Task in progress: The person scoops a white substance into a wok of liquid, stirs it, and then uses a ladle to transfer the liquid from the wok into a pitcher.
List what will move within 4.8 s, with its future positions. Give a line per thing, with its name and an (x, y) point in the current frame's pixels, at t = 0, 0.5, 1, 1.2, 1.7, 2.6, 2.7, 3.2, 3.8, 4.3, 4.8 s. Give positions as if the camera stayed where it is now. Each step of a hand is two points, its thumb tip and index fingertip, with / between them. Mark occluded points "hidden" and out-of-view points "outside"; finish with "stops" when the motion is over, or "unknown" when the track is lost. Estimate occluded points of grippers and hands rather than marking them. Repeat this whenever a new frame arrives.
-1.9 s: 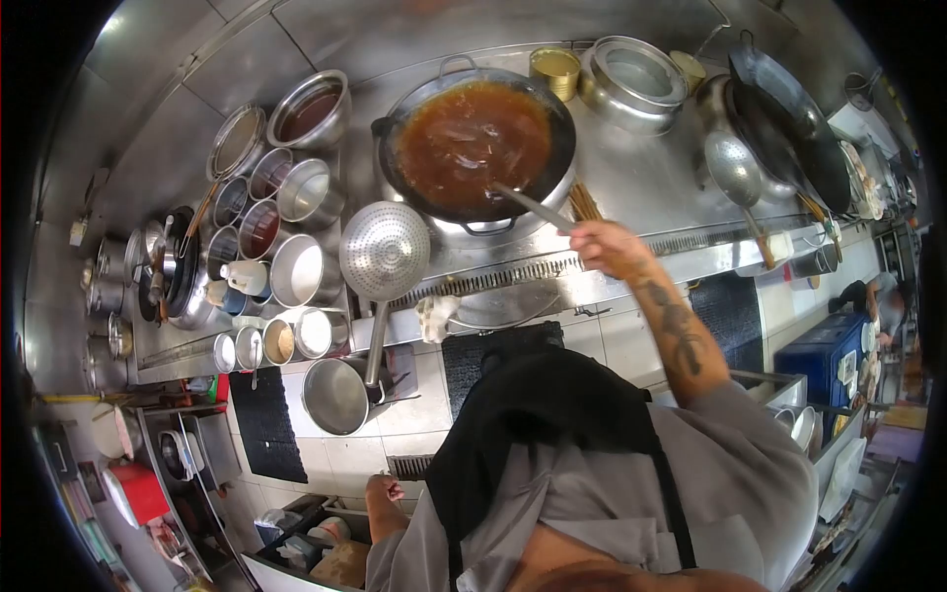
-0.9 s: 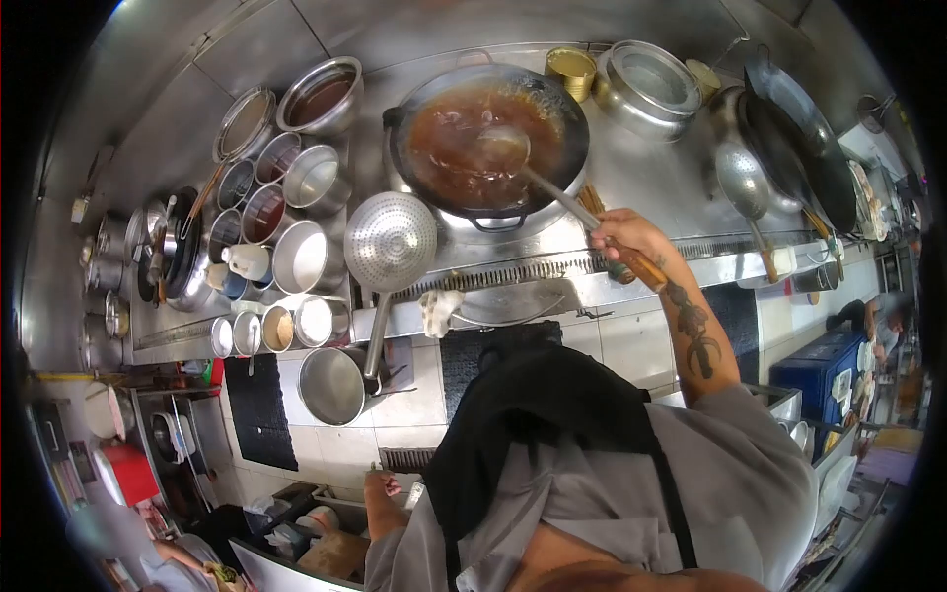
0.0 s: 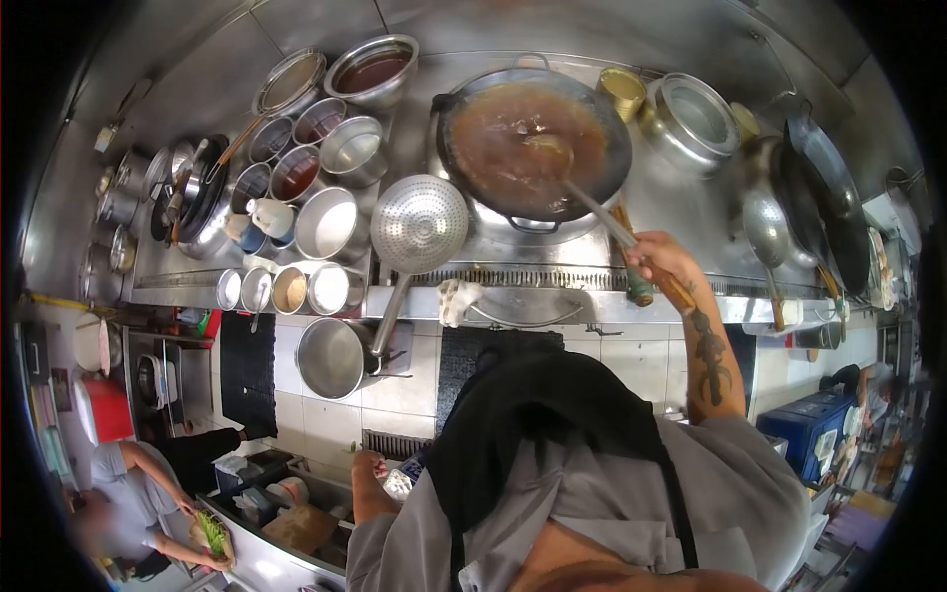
long steel ladle with wooden handle: (595, 209) (601, 180) (586, 209) (584, 189) (574, 202) (601, 194) (609, 176) (621, 149) (593, 184) (588, 200) (603, 209)
right hand: (631, 252)/(622, 248) (628, 243)/(627, 232) (620, 244)/(613, 246) (595, 245)/(598, 231) (578, 260)/(579, 252) (632, 237)/(620, 230) (638, 233)/(625, 220) (649, 210)/(649, 184) (613, 218)/(607, 217) (628, 223)/(622, 229) (630, 251)/(623, 248)

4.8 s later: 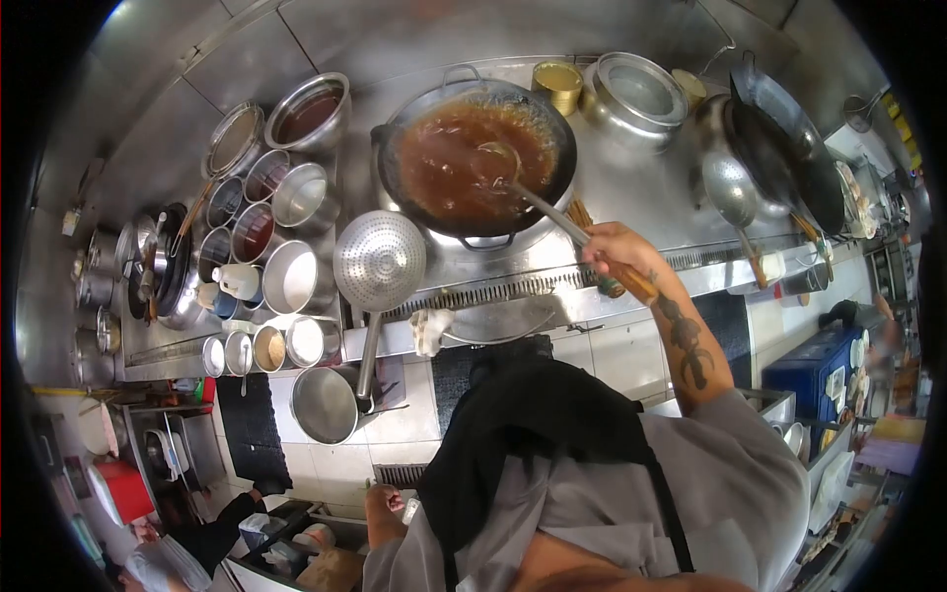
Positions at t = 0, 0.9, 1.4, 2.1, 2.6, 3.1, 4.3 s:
long steel ladle with wooden handle: (550, 213) (553, 160) (563, 157) (542, 175) (546, 198) (559, 188) (556, 143)
left hand: (395, 493)/(394, 491) (394, 492)/(391, 498) (399, 485)/(398, 486) (392, 494)/(393, 495) (398, 488)/(394, 489) (419, 493)/(417, 497) (404, 470)/(403, 473)
right hand: (586, 250)/(580, 248) (583, 219)/(572, 210) (593, 215)/(589, 198) (546, 217)/(555, 212) (564, 246)/(566, 241) (582, 245)/(582, 226) (597, 204)/(593, 189)

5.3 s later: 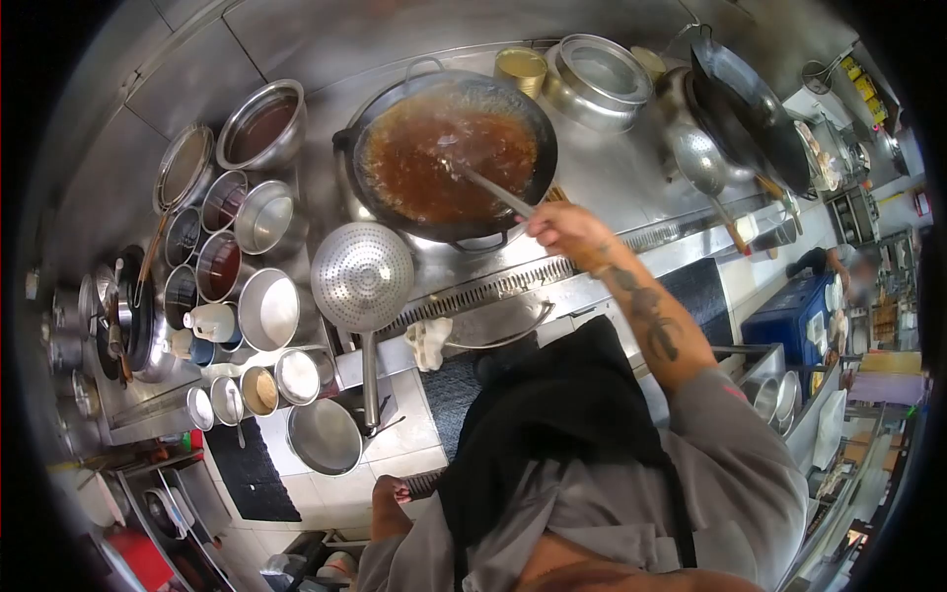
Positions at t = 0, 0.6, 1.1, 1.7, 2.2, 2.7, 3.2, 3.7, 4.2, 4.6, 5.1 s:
long steel ladle with wooden handle: (503, 195) (534, 202) (526, 186) (486, 187) (494, 199) (513, 198) (570, 174) (556, 103) (509, 158) (490, 170) (485, 189)
left hand: (405, 485)/(405, 485) (400, 480)/(399, 481) (401, 478)/(400, 479) (409, 489)/(408, 490) (410, 478)/(410, 479) (438, 507)/(436, 514) (444, 508)/(442, 509) (423, 499)/(420, 501) (413, 503)/(409, 509) (403, 511)/(401, 515) (413, 517)/(412, 521)
right hand: (538, 218)/(531, 222) (563, 227)/(557, 231) (550, 235)/(550, 226) (504, 245)/(507, 239) (517, 261)/(518, 252) (538, 255)/(534, 235) (620, 212)/(600, 206) (624, 196)/(608, 166) (531, 206)/(533, 195) (512, 215)/(513, 213) (505, 245)/(510, 237)

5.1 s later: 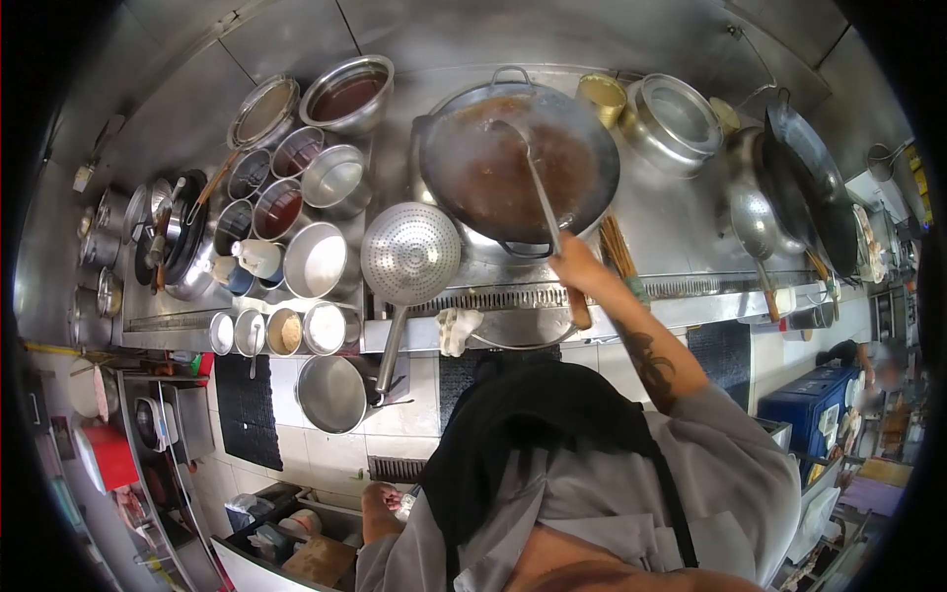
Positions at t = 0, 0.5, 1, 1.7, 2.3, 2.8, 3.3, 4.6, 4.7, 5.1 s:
long steel ladle with wooden handle: (543, 200) (547, 200) (607, 104) (608, 160) (606, 189) (588, 237) (630, 163) (604, 199) (602, 204) (576, 222)
left hand: (391, 492)/(389, 495) (403, 490)/(402, 491) (410, 484)/(409, 486) (403, 484)/(401, 488) (396, 484)/(392, 486) (394, 485)/(397, 490) (399, 481)/(398, 484) (390, 482)/(390, 481) (390, 481)/(390, 480) (387, 475)/(388, 476)
right hand: (550, 256)/(556, 250) (599, 226)/(574, 227) (664, 180)/(642, 153) (644, 207)/(643, 195) (625, 247)/(622, 238) (626, 261)/(605, 260) (684, 216)/(655, 203) (615, 248)/(611, 242) (604, 250)/(602, 240) (608, 243)/(588, 241)

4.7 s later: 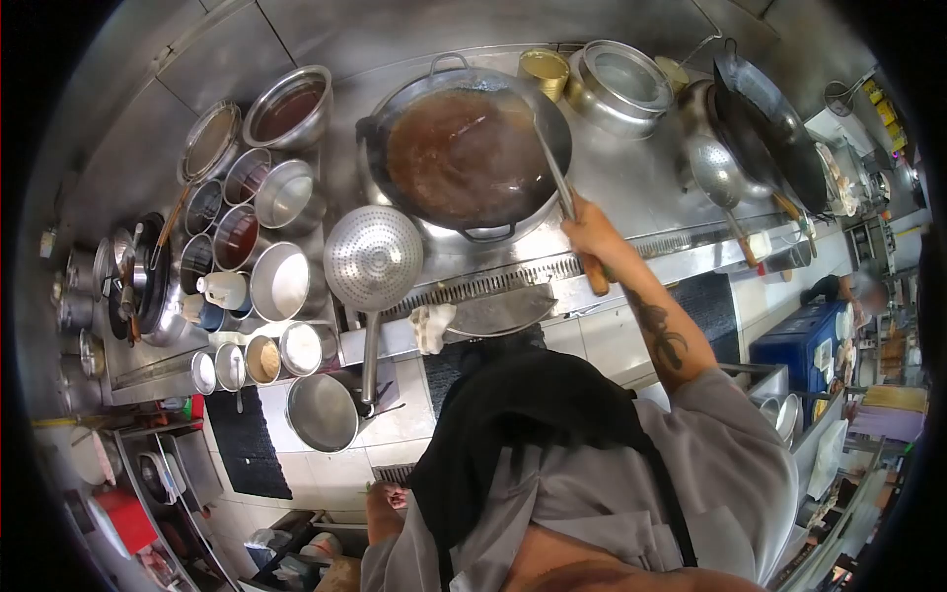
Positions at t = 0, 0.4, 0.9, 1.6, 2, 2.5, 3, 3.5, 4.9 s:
long steel ladle with wooden handle: (556, 175) (531, 196) (566, 134) (541, 176) (534, 211) stops
left hand: (395, 490)/(395, 489) (391, 484)/(393, 485) (381, 480)/(382, 479) (345, 408)/(349, 415) (612, 145)/(591, 136) (620, 88)/(609, 77) (678, 68)/(674, 76) (629, 179)/(625, 177) (686, 294)/(676, 286)
right hand: (566, 222)/(562, 211) (568, 213)/(548, 215) (600, 186)/(584, 171) (597, 229)/(591, 211) (646, 234)/(646, 205) (695, 374)/(699, 365) (703, 365)/(708, 356) (719, 473)/(733, 464) (751, 583)/(745, 579)

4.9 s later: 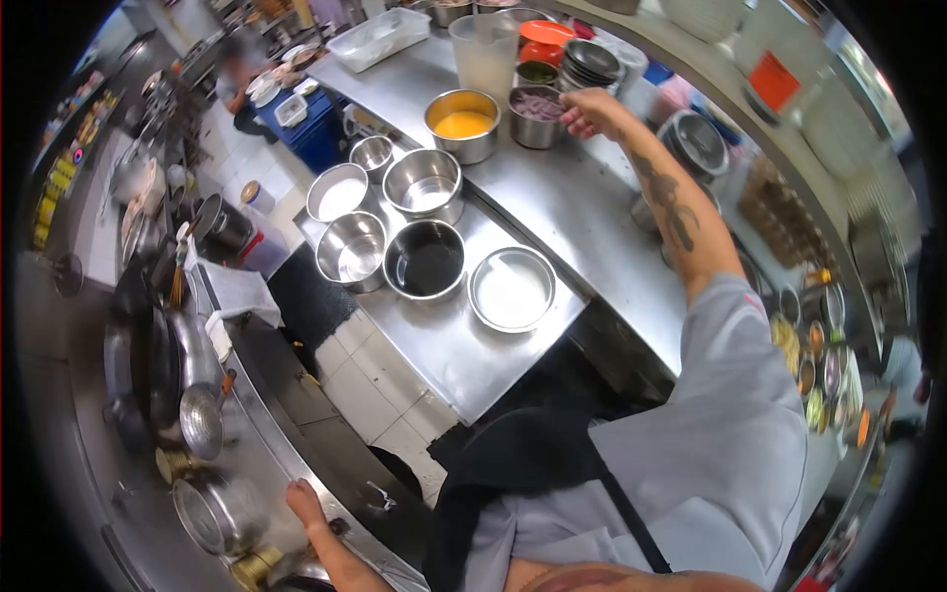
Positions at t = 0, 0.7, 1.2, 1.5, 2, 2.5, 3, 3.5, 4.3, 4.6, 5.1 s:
translucent plastic pitcher: (485, 55) (447, 32) (226, 275) (236, 487) (265, 556) (251, 565) (246, 561) (259, 569) stops
left hand: (297, 480)/(300, 489) (486, 564)/(479, 562) (546, 572)/(550, 571) (555, 575)/(559, 574) (607, 554)/(608, 550) (594, 557)/(589, 552) (593, 560)/(589, 555) (592, 567)/(596, 563) (583, 551)/(588, 547) (595, 542)/(599, 538) (591, 547)/(594, 543)
right hand: (562, 97)/(561, 106) (466, 29)/(469, 37) (257, 208)/(259, 212) (230, 464)/(236, 462) (251, 552)/(257, 545) (256, 562)/(251, 559) (255, 568)/(253, 564) outside outside outside outside

